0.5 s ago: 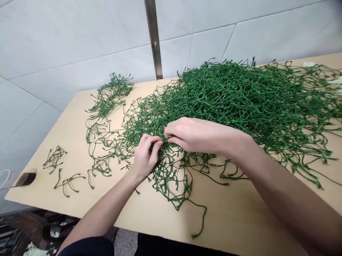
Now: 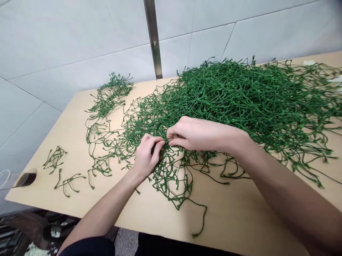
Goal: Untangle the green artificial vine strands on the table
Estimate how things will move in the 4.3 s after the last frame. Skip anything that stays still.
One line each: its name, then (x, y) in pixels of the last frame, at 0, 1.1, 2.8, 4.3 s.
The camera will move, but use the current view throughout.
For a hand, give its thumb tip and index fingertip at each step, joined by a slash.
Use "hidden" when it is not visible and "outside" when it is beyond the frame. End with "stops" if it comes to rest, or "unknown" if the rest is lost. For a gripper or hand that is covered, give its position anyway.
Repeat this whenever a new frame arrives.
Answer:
left hand: (162, 141)/(164, 143) (156, 140)/(162, 141) (161, 146)/(168, 145) (161, 148)/(168, 152)

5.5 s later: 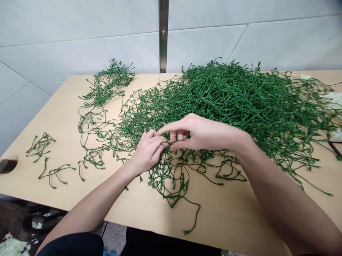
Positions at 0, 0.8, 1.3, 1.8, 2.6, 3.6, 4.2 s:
green artificial vine strand: (168, 145) (165, 140) (160, 136) (156, 140) (150, 130) (157, 131) (155, 132)
left hand: (165, 142)/(165, 148) (160, 135)/(162, 145) (156, 133)/(159, 135) (151, 136)/(158, 138) (149, 132)/(151, 125) (151, 133)/(156, 129) (156, 134)/(153, 127)
right hand: (172, 147)/(157, 139) (209, 98)/(208, 95) (164, 133)/(169, 133) (199, 103)/(196, 110) (173, 125)/(172, 133) (175, 126)/(171, 130) (172, 113)/(174, 118)

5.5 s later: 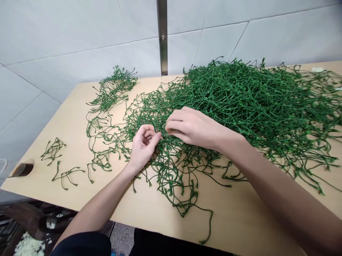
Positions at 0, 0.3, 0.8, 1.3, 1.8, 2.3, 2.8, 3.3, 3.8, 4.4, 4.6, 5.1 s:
green artificial vine strand: (160, 134) (160, 134) (159, 134) (161, 136) (156, 134) (153, 134) (152, 144) (156, 135) (157, 136) (152, 129) (153, 126) (152, 130)
right hand: (170, 130)/(170, 133) (172, 132)/(163, 135) (172, 129)/(172, 133) (177, 124)/(179, 132) (176, 117)/(172, 125) (176, 116)/(171, 120) (215, 85)/(203, 93) (168, 131)/(165, 124) (175, 122)/(171, 128) (210, 82)/(204, 68) (171, 129)/(171, 128) (176, 136)/(176, 143)

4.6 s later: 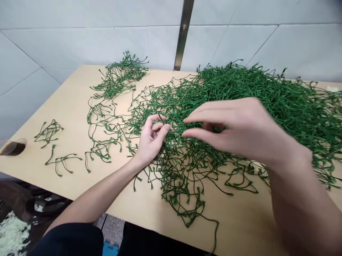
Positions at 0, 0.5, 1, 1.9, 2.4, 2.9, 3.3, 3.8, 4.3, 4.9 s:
green artificial vine strand: (164, 121) (162, 126) (160, 125) (158, 127) (172, 131) (169, 132) (169, 132) (172, 133) (172, 134) (163, 136)
left hand: (173, 126)/(164, 122) (172, 128)/(165, 130) (174, 129)/(160, 132) (171, 128)/(157, 132) (177, 133)/(163, 134) (177, 136)/(162, 133) (178, 136)/(161, 132) (178, 138)/(164, 133) (181, 139)/(168, 140) (181, 139)/(167, 141)
right hand: (186, 127)/(185, 127) (188, 135)/(186, 143) (196, 123)/(201, 123) (197, 121)/(188, 114) (180, 134)/(179, 133) (177, 136)/(176, 137) (178, 136)/(181, 144) (179, 135)/(181, 138) (184, 130)/(182, 136) (193, 121)/(184, 128)

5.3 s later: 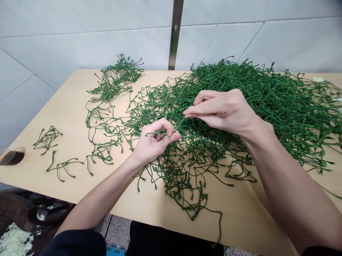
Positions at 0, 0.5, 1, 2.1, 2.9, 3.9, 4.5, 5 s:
green artificial vine strand: (161, 133) (153, 146) (161, 126) (162, 136) (159, 141) (188, 59) (210, 85) (210, 84)
left hand: (181, 135)/(168, 139) (178, 142)/(167, 151) (171, 123)/(159, 130) (168, 129)/(172, 133) (166, 130)/(170, 135) (228, 66)/(222, 28) (185, 95)/(187, 86) (191, 92)/(194, 86)
right hand: (190, 114)/(182, 121) (214, 94)/(207, 98) unknown

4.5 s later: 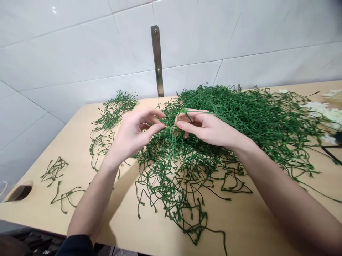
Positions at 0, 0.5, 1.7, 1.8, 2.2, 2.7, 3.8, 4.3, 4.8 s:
green artificial vine strand: (183, 116) (183, 115) (183, 126) (183, 130) (177, 130) (167, 123) (168, 138) (169, 131) (156, 123)
left hand: (165, 125)/(166, 118) (168, 124)/(170, 118) (173, 130)/(174, 125) (175, 134)/(178, 130) (175, 135)/(176, 125) (173, 129)/(166, 128) (160, 138)/(168, 143) (168, 133)/(168, 140) (158, 131)/(156, 137)
right hand: (175, 125)/(174, 128) (172, 129)/(174, 128) (174, 147)/(167, 128) (174, 149)/(167, 129) (181, 138)/(175, 113) (178, 129)/(175, 129) (181, 126)/(173, 133) (183, 122)/(175, 125) (200, 106)/(199, 99)

